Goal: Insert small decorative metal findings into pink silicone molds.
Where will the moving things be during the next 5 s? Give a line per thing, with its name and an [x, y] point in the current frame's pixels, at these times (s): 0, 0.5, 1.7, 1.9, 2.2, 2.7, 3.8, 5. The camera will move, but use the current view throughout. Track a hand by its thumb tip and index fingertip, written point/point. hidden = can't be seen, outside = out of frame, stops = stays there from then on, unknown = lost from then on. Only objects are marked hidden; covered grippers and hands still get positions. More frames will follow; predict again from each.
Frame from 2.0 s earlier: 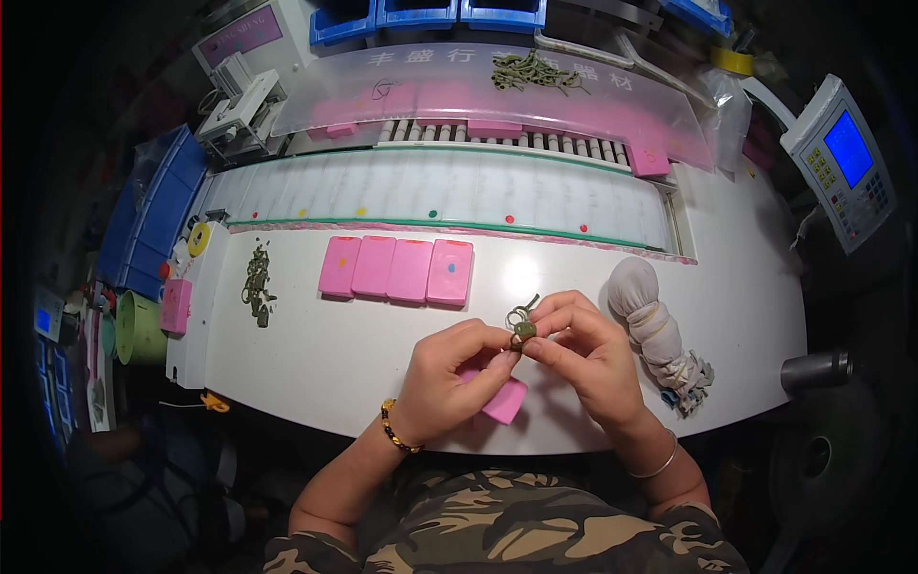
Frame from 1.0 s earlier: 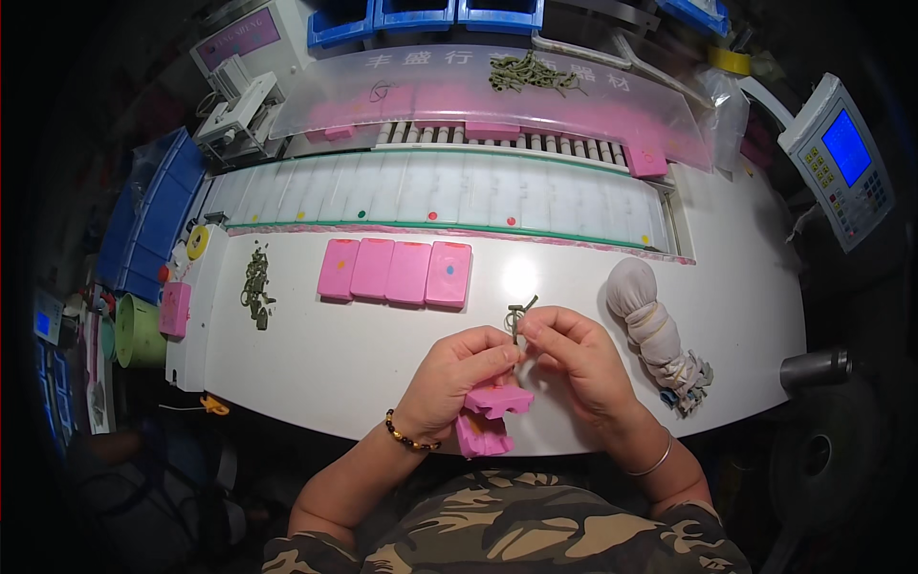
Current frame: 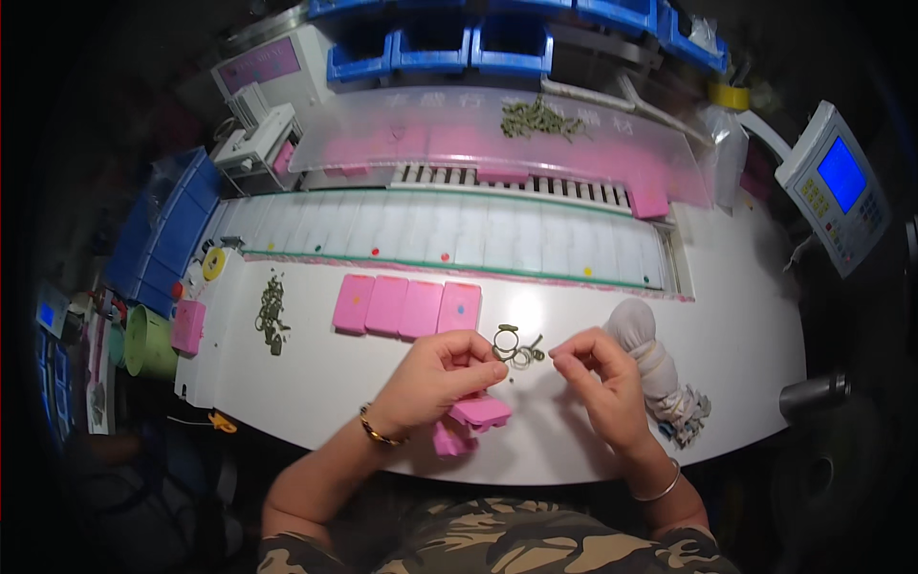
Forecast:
pink silicone mold with orange ring-shaped cavity: [470, 422] [468, 151] [480, 347] [472, 347] [505, 359] [513, 403] [486, 342] [527, 388]
white cloth powder pouch: [654, 370] [654, 370] [654, 370] [654, 370] [645, 360] [605, 342] [564, 399] [661, 373]
left hand: [503, 367]/[497, 368] [500, 96]/[495, 104] [443, 254]/[520, 280] [443, 257]/[516, 291] [486, 281]/[542, 316] [500, 296]/[544, 326] [468, 306]/[501, 274] [513, 379]/[524, 354]
right hand: [560, 362]/[555, 359] [552, 375]/[551, 363] [523, 404]/[491, 394] [599, 369]/[592, 315] [629, 392]/[638, 306] [590, 361]/[550, 322] [534, 424]/[488, 401] [555, 406]/[543, 402]

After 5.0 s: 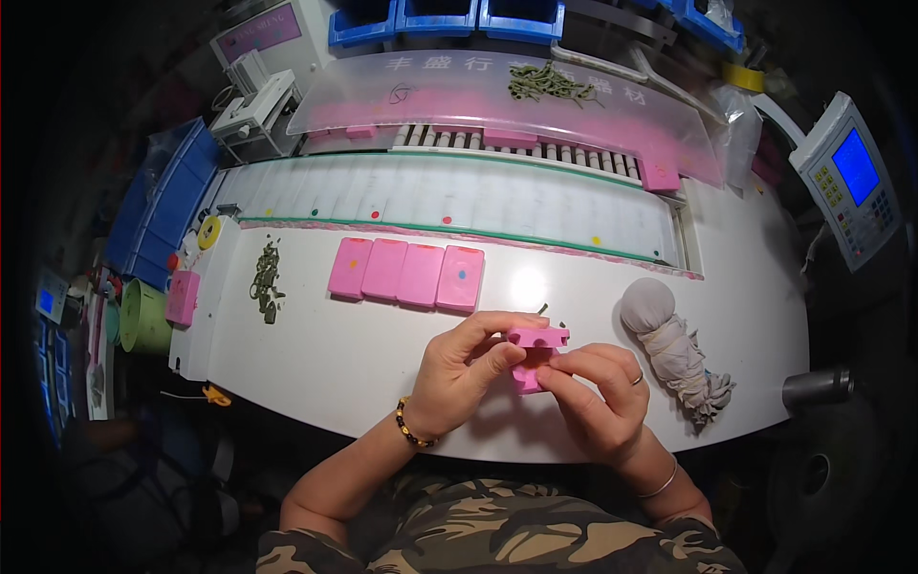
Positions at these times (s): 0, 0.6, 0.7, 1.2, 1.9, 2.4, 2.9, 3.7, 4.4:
pink silicone mold with orange ring-shaped cavity: [535, 354] [551, 353] [550, 363] [394, 195] [322, 171] stops
pink silicone mold with blue dot: [460, 277] [460, 277] [460, 277] [460, 277] [501, 295] [518, 352] [540, 321] [495, 370] [484, 397]
small green wax casting: hidden hidden hidden hidden hidden hidden [559, 304] [494, 353] [534, 332]
left hand: [516, 349]/[529, 323] [536, 380]/[535, 341] [528, 401]/[536, 355] [411, 214]/[389, 194] [478, 295]/[496, 268] [516, 395]/[543, 307] [531, 372]/[514, 313] [488, 301]/[498, 320] [507, 314]/[521, 342]
right hand: [559, 379]/[548, 373] [557, 375]/[597, 321] [559, 377]/[593, 318] [499, 327]/[514, 247] [507, 339]/[518, 247] [508, 389]/[534, 324] [588, 308]/[576, 268] [513, 367]/[524, 322] [550, 347]/[555, 342]

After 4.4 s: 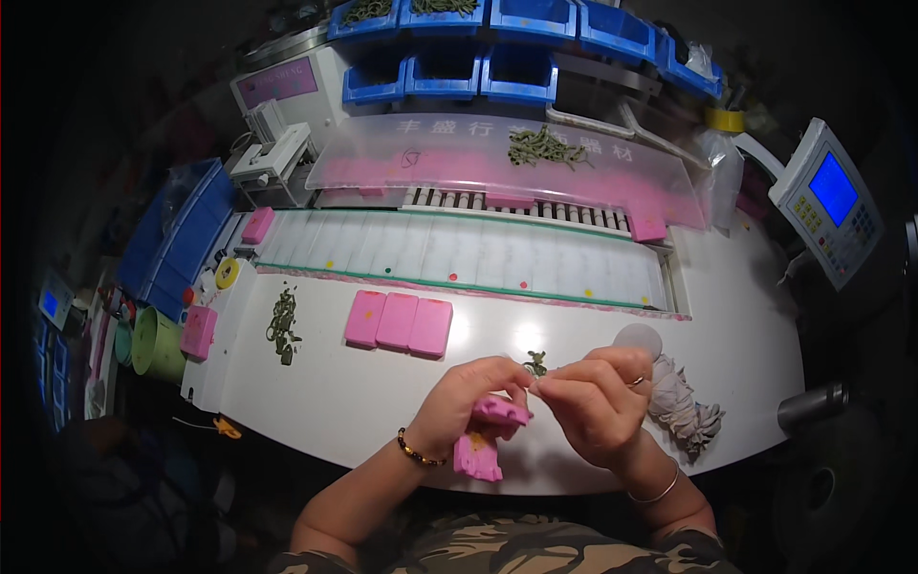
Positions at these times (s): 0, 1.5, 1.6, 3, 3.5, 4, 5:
pink silicone mold with blue dot: [488, 435] [511, 422] [515, 420] [489, 358] [566, 297] [524, 358] [512, 334]
white cloth powder pouch: [666, 390] [666, 390] [666, 390] [666, 390] [652, 375] [671, 348] [661, 371]
left hand: [508, 362]/[520, 386] [518, 391]/[521, 387] [516, 388]/[521, 383] [542, 344]/[535, 348] [580, 241]/[579, 268] [522, 306]/[538, 315] [498, 298]/[510, 310]
right hand: [546, 389]/[550, 383] [531, 399]/[537, 395] [534, 392]/[535, 394] [620, 361]/[617, 338] [633, 400]/[647, 328] [643, 373]/[665, 301] [645, 373]/[638, 323]

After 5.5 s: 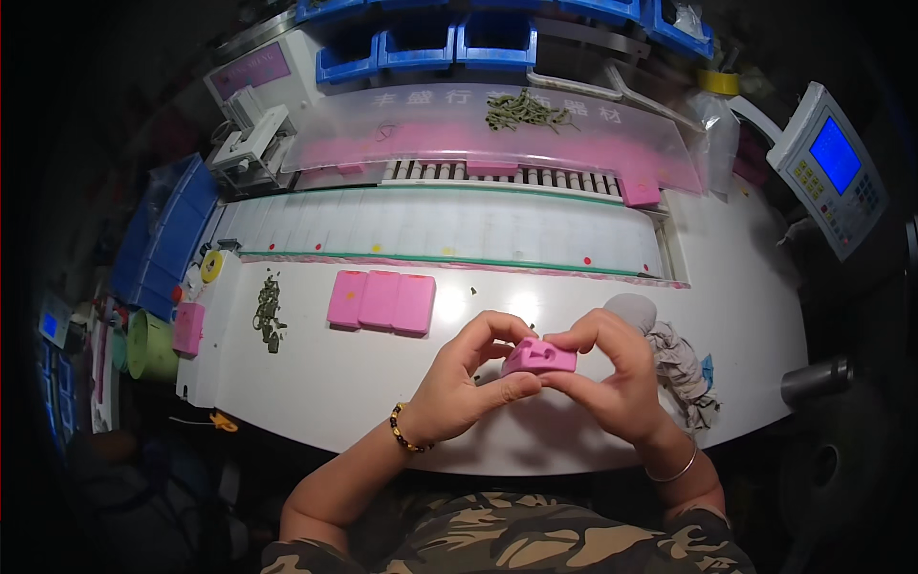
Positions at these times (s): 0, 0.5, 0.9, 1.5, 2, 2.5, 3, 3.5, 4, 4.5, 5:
pink silicone mold with blue dot: [539, 357] [578, 327] [556, 325] [571, 321] stops
pink silicone mold with blue cavity: [415, 303] [415, 303] [446, 327] [517, 384] [523, 345] [498, 390] [494, 391] [490, 424] [509, 398] [512, 402] [507, 390]
small green wax ornament: hidden hidden hidden hidden [538, 333] [496, 365] [495, 378] [523, 346] [532, 358] [529, 352] [526, 343]
left hand: [529, 370]/[528, 336] [482, 338]/[461, 311] [460, 349]/[434, 325] [508, 415]/[492, 372] [523, 401]/[497, 339] [495, 323]/[509, 337] [486, 318]/[505, 342] [518, 361]/[528, 372] [514, 364]/[522, 357] [520, 367]/[525, 359] [513, 355]/[519, 347]
right hand: [546, 378]/[556, 345] [574, 341]/[580, 322] [547, 343]/[555, 310] [522, 414]/[509, 352] [557, 341]/[549, 286] [503, 424]/[511, 314] [512, 392]/[517, 374] [534, 383]/[538, 376] [535, 365]/[530, 367] [543, 363]/[537, 380] [537, 362]/[533, 355]

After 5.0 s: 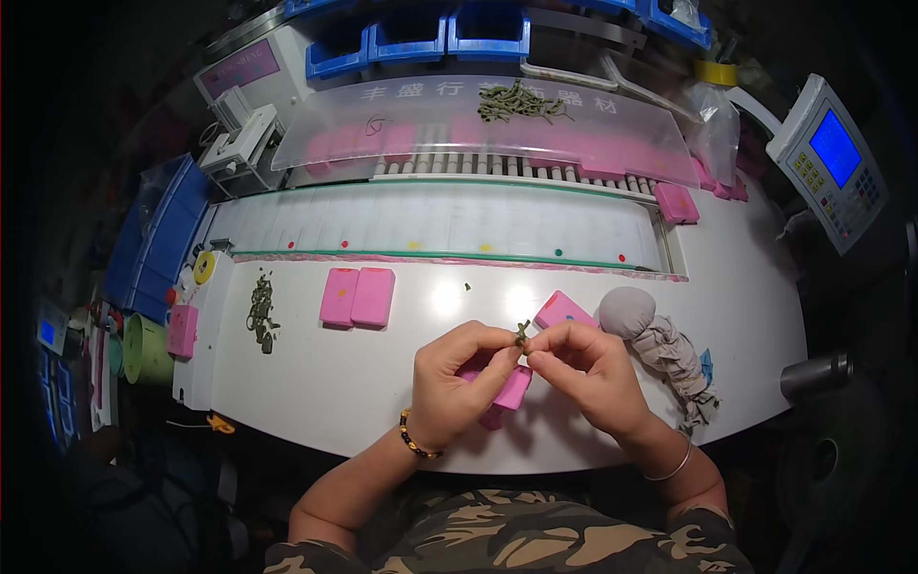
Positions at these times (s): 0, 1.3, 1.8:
pink silicone mold with blue cavity: [503, 390] [579, 149] [508, 315]
left hand: [510, 353]/[515, 345] [617, 94]/[608, 124] [515, 253]/[519, 272]
right hand: [534, 360]/[530, 352] [571, 390]/[578, 366] [643, 381]/[645, 298]

